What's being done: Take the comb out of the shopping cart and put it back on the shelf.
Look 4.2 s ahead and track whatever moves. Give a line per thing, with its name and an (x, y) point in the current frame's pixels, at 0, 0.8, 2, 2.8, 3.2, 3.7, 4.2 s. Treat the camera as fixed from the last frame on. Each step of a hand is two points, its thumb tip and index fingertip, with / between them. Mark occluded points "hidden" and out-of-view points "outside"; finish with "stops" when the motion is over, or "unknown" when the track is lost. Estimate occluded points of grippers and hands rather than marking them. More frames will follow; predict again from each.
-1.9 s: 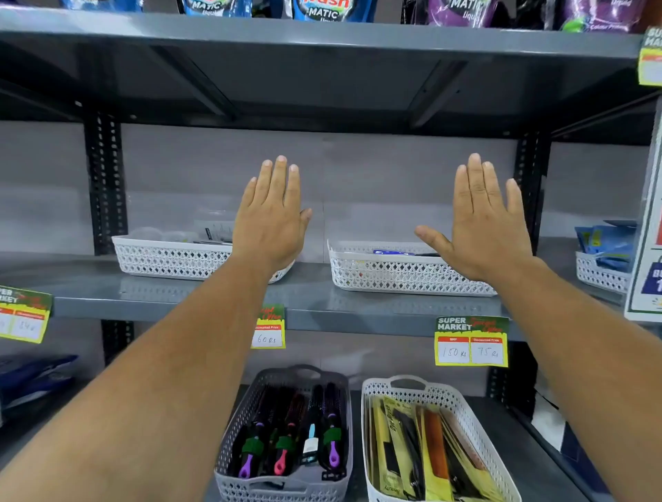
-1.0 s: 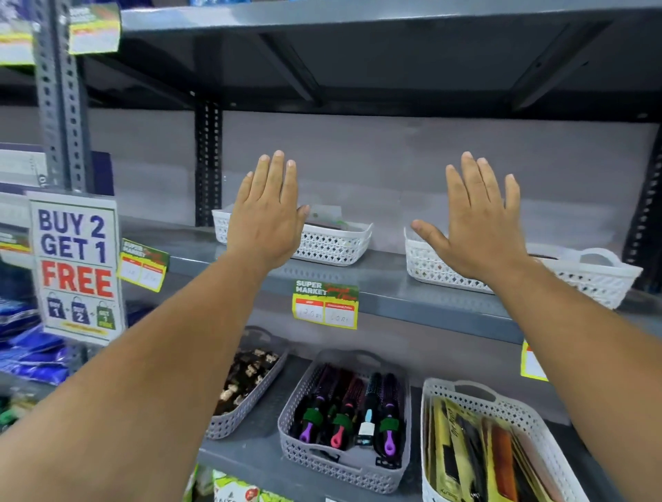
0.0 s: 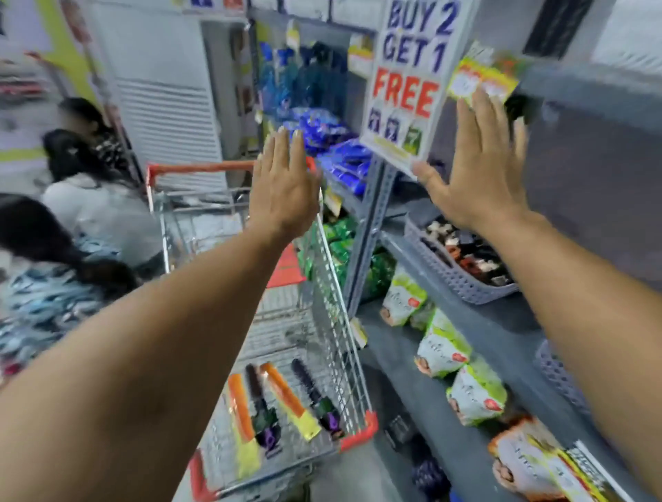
black and purple round hairbrush: (262, 409) (262, 409) (259, 405) (260, 352) (339, 336) (514, 345) outside
black and purple round hairbrush: (317, 398) (317, 398) (311, 386) (314, 336) (404, 338) (637, 382) outside
left hand: (314, 172)/(290, 138) (259, 367)/(243, 367) (265, 392)/(249, 398) (271, 339)/(259, 336) (354, 321)/(347, 321) (542, 338)/(525, 328) outside/(657, 327)
right hand: (414, 161)/(464, 100) (297, 345)/(307, 320) (310, 383)/(313, 378) (308, 329)/(322, 329) (397, 320)/(406, 323) (624, 357)/(652, 383) outside

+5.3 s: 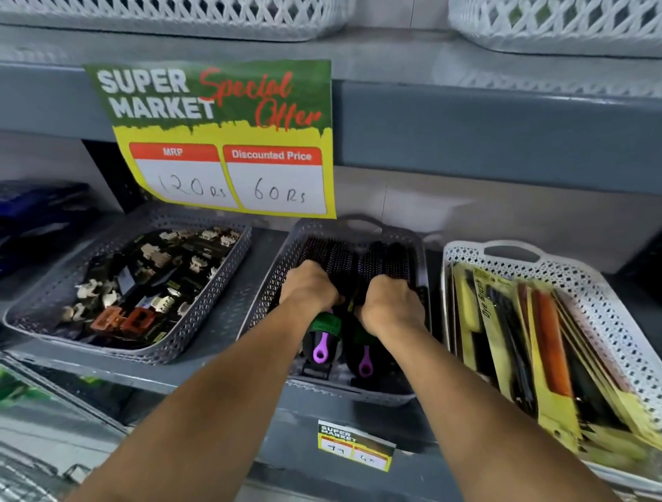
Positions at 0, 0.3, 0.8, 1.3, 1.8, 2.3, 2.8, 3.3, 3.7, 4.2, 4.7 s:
orange comb in yellow sleeve: outside outside outside outside outside outside outside outside outside outside (94, 492)
left hand: (344, 298)/(328, 295) (348, 296)/(323, 293) (277, 268)/(277, 267) outside outside outside outside outside outside outside outside
right hand: (375, 305)/(375, 305) (372, 306)/(375, 305) (356, 280)/(370, 262) (97, 329)/(98, 281) outside outside outside outside outside outside (36, 482)/outside

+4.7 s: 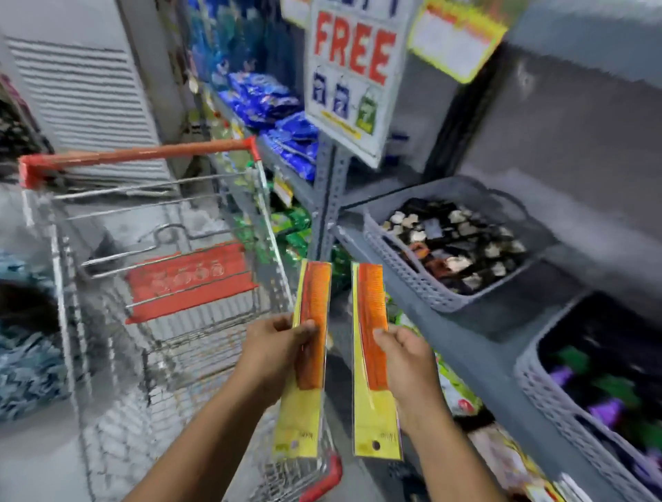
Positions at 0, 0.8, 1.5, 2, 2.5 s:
orange comb in yellow sleeve: (306, 359) outside outside outside outside
orange comb in yellow sleeve: (373, 359) outside outside outside outside
left hand: (314, 326)/(316, 334) outside outside outside outside
right hand: (375, 329)/(370, 343) outside outside outside outside

